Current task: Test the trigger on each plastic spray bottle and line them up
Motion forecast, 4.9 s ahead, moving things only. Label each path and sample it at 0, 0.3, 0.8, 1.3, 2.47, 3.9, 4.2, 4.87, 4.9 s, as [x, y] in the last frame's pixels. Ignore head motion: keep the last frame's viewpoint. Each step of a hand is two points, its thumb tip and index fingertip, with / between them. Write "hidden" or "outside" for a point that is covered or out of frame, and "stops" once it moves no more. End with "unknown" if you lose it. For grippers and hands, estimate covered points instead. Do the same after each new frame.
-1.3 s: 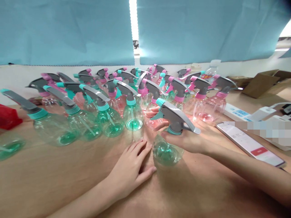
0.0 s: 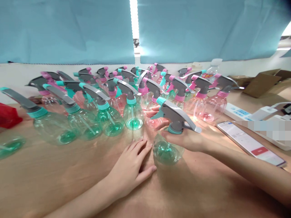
green spray bottle with grey and teal trigger: [169, 141] [169, 141] [170, 142] [169, 141] [27, 182] [33, 133] [31, 131] stops
green spray bottle with grey and teal trigger: [52, 124] [52, 124] [52, 124] [52, 124] [52, 124] [48, 134] [31, 157] [129, 171] [134, 171]
left hand: [154, 167]/[154, 147] [154, 167]/[153, 147] [155, 168]/[154, 147] [155, 168]/[154, 144] outside [16, 150]/outside [3, 166]/outside [134, 206]/[123, 156] [139, 206]/[128, 156]
right hand: [161, 129]/[145, 107] [162, 131]/[152, 119] [163, 129]/[159, 123] [159, 130]/[147, 111] outside [22, 118]/[16, 102] outside [109, 212]/[104, 137] [118, 209]/[111, 137]

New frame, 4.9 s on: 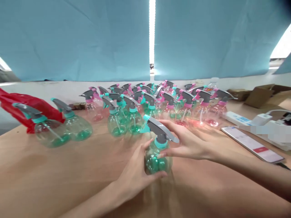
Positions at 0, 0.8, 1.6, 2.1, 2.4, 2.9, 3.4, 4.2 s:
green spray bottle with grey and teal trigger: [158, 153] [187, 140] [189, 140] [187, 137] [187, 136] [186, 133] stops
left hand: [165, 174]/[156, 140] [175, 159]/[176, 133] [170, 153]/[167, 137] stops
right hand: [160, 158]/[152, 121] [179, 126]/[174, 118] [181, 123]/[188, 128] [178, 124]/[172, 114] [178, 125]/[171, 110] [178, 121]/[170, 106] [178, 123]/[171, 112] [180, 122]/[172, 109]

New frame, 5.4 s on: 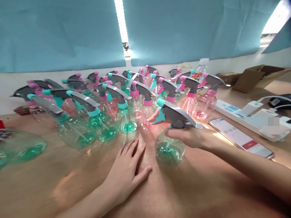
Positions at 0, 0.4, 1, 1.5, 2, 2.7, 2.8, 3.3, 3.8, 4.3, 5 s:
right hand: [165, 133]/[154, 125] [166, 135]/[147, 116] [163, 133]/[145, 113] [166, 133]/[144, 115] [165, 133]/[144, 113] [165, 134]/[148, 117] [166, 134]/[150, 121] [168, 134]/[158, 127] [167, 133]/[146, 113] [166, 133]/[149, 114] [156, 133]/[150, 113]

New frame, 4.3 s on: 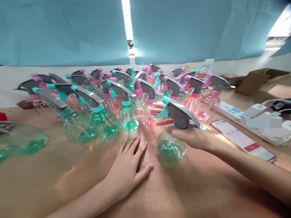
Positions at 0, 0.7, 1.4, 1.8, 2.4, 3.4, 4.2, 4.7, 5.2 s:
right hand: [169, 131]/[152, 112] [159, 131]/[153, 110] [164, 131]/[166, 132] [165, 130]/[156, 121] [167, 131]/[159, 123] [163, 130]/[157, 122] [166, 130]/[167, 131] [164, 130]/[159, 126] [167, 133]/[158, 124]

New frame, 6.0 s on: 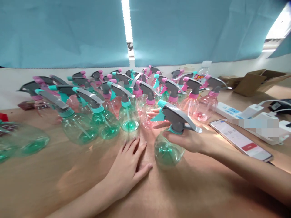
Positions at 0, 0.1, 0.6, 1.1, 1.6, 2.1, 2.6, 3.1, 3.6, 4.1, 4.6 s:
green spray bottle with grey and teal trigger: [170, 142] [170, 142] [164, 150] [110, 188] [18, 192] [44, 140] [46, 132] stops
green spray bottle with grey and teal trigger: [77, 124] [77, 124] [77, 124] [77, 124] [77, 124] [74, 129] [81, 126] [76, 141] [110, 171] [160, 158] [162, 146]
left hand: [149, 164]/[147, 143] [150, 164]/[147, 143] [151, 169]/[150, 144] [121, 206]/[107, 162] [28, 195]/[14, 172] [43, 150]/[24, 139] [49, 143]/[30, 129] [39, 174]/[33, 151] [112, 193]/[99, 156] [169, 190]/[157, 148] [162, 168]/[155, 135]
right hand: [165, 134]/[150, 116] [164, 134]/[151, 117] [155, 140]/[139, 118] [74, 191]/[72, 150] outside [41, 113]/[60, 101] [50, 113]/[69, 111] [35, 129]/[61, 123] [45, 208]/[92, 162] [153, 174]/[146, 135] [155, 131]/[142, 122]

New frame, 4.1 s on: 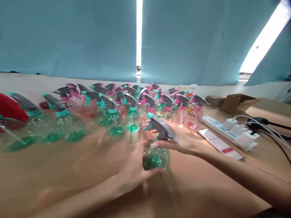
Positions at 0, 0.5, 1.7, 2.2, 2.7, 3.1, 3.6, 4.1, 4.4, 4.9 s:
green spray bottle with grey and teal trigger: [157, 151] [159, 144] [163, 138] stops
left hand: [162, 171]/[155, 141] [158, 159]/[154, 132] [147, 153]/[148, 140] stops
right hand: [152, 146]/[148, 127] [155, 124]/[146, 119] [156, 118]/[158, 124] [155, 118]/[155, 123] [154, 120]/[155, 122] [154, 120]/[149, 115] [154, 121]/[149, 114] [156, 122]/[152, 119] stops

